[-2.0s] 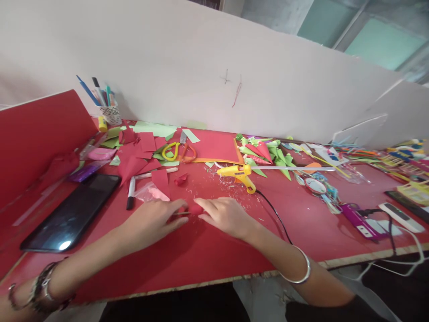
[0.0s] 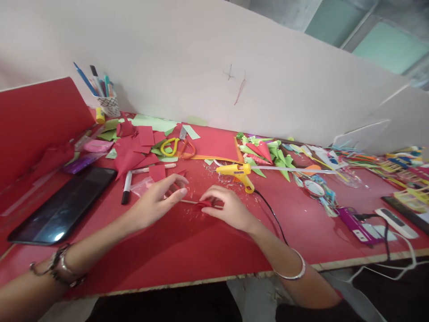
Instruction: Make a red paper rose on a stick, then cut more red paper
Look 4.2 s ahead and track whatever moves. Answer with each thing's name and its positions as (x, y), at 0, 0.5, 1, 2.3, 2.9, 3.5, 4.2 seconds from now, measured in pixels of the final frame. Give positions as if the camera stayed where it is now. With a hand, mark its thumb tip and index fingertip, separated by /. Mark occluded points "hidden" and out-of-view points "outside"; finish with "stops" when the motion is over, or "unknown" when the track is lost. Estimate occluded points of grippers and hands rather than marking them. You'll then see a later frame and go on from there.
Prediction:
thin wooden stick: (190, 202) (212, 204) hidden (200, 200) (200, 200) (184, 195) (199, 197)
curled red paper petals: (204, 205) (203, 199) (194, 204) (196, 191) (200, 188) (198, 191) (203, 188)
left hand: (188, 189)/(188, 187) (201, 197)/(205, 200) (193, 194)/(199, 182) (194, 191)/(192, 187) (192, 200)/(192, 195) (192, 194)/(194, 187) (192, 196)/(198, 191)
right hand: (202, 209)/(200, 203) (204, 204)/(211, 203) (191, 222)/(196, 199) (207, 202)/(203, 201) (212, 194)/(211, 194) (209, 199)/(208, 198) (215, 194)/(215, 194)

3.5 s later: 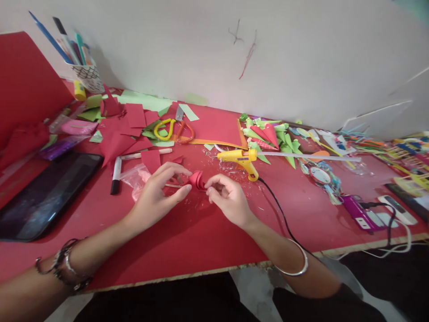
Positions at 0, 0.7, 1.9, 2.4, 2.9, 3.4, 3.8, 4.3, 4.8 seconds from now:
thin wooden stick: (180, 187) (198, 188) (187, 192) (187, 192) (187, 192) (197, 193) (206, 193) (204, 195) (201, 198)
curled red paper petals: (196, 181) (203, 178) (199, 190) (199, 176) (201, 171) stops
curled red paper petals: (176, 160) (176, 160) (176, 160) (173, 162) (176, 149) (196, 174) (193, 179) (191, 183) (192, 184)
left hand: (189, 185)/(191, 177) (190, 187)/(196, 181) (170, 164)/(174, 158) (173, 168)/(175, 158) (172, 160)/(169, 159) (188, 187)/(192, 192) (191, 192)/(189, 194) (189, 186)/(186, 183) (190, 189)/(190, 187)
right hand: (209, 189)/(208, 188) (216, 184)/(216, 183) (212, 185)/(205, 189) (208, 166)/(204, 172) (214, 179)/(213, 178) (196, 185)/(210, 186) (194, 190)/(202, 187) (189, 199)/(191, 188) (186, 200)/(189, 189)

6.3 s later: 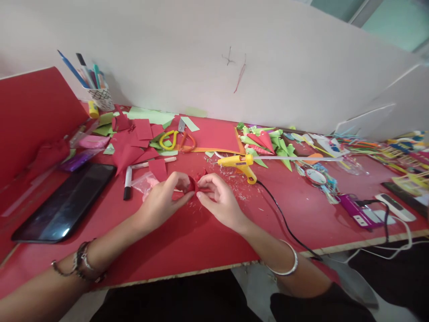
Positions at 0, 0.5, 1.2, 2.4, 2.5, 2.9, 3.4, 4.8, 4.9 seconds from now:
left hand: (189, 191)/(187, 186) (193, 193)/(196, 191) (193, 198)/(193, 197) (191, 196)/(191, 198) (190, 195)/(192, 197) (191, 195)/(194, 195) (194, 197)/(192, 197) (186, 192)/(190, 196) (185, 194)/(190, 195)
right hand: (199, 195)/(201, 187) (195, 199)/(202, 190) (199, 192)/(201, 186) (200, 196)/(193, 187) (201, 193)/(193, 186) (200, 192)/(196, 184) (198, 195)/(192, 183) (200, 194)/(201, 199) (201, 193)/(201, 198)

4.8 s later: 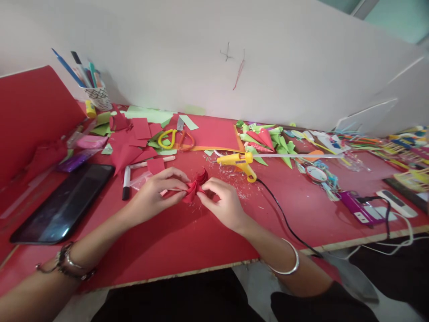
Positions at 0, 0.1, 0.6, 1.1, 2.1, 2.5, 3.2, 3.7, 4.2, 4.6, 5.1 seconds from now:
thin wooden stick: (176, 191) (177, 191) (188, 191) (195, 191) (195, 191) stops
curled red paper petals: (191, 191) (191, 192) (198, 186) (206, 208) (211, 205) (212, 204) (184, 192) (201, 208) (206, 211) (195, 199) (193, 208)
left hand: (185, 191)/(189, 195) (184, 193)/(189, 194) (172, 185)/(175, 188) (177, 189)/(180, 191) (206, 176)/(209, 161) (195, 176)/(208, 165) (181, 190)/(191, 185) (189, 204)/(195, 196) (196, 216)/(198, 217) (184, 196)/(187, 201) (183, 206)/(188, 207)
right hand: (200, 193)/(201, 198) (200, 192)/(200, 197) (207, 191)/(205, 193) (220, 200)/(212, 199) (217, 206)/(209, 194) (221, 200)/(218, 202) (209, 180)/(208, 182) (210, 177)/(209, 179) (212, 178)/(210, 176) (212, 191)/(202, 184) (197, 200)/(194, 201)

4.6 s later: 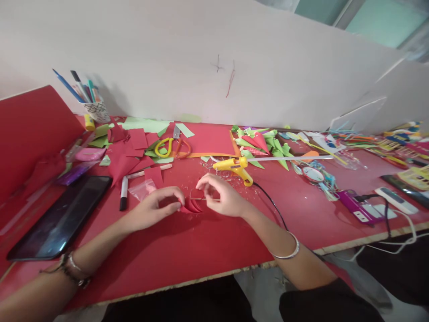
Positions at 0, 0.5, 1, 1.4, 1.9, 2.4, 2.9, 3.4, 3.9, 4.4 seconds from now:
curled red paper petals: (191, 207) (190, 215) (183, 201) (175, 184) (172, 181) (178, 186) (179, 187) stops
yellow hot glue gun: (235, 165) (235, 165) (235, 165) (235, 165) (232, 155) (225, 176) stops
left hand: (180, 204)/(184, 209) (180, 215)/(185, 215) (172, 206)/(176, 207) (162, 199)/(165, 200) (161, 196)/(164, 198) (166, 197)/(169, 200) stops
right hand: (208, 197)/(198, 191) (194, 207)/(190, 209) (215, 185)/(210, 188) (246, 181)/(249, 172) (233, 169)/(235, 163) (222, 189)/(232, 184) (226, 190)/(231, 186) stops

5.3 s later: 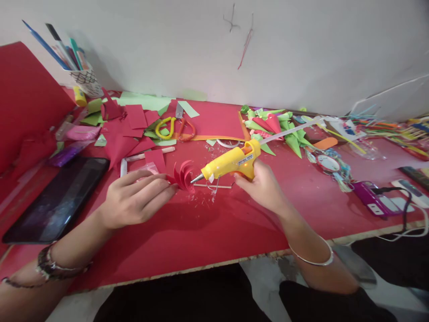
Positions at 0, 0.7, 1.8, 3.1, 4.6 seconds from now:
yellow hot glue gun: (232, 161) (230, 159) (228, 159) (240, 151) (240, 151)
left hand: (171, 187)/(172, 191) (173, 188)/(171, 191) (172, 189)/(171, 193) (170, 185)/(166, 187) (181, 191)/(179, 195)
right hand: (237, 175)/(240, 173) (237, 174)/(240, 172) (236, 173)/(240, 172) (252, 170)/(260, 167) (211, 177)/(214, 180)

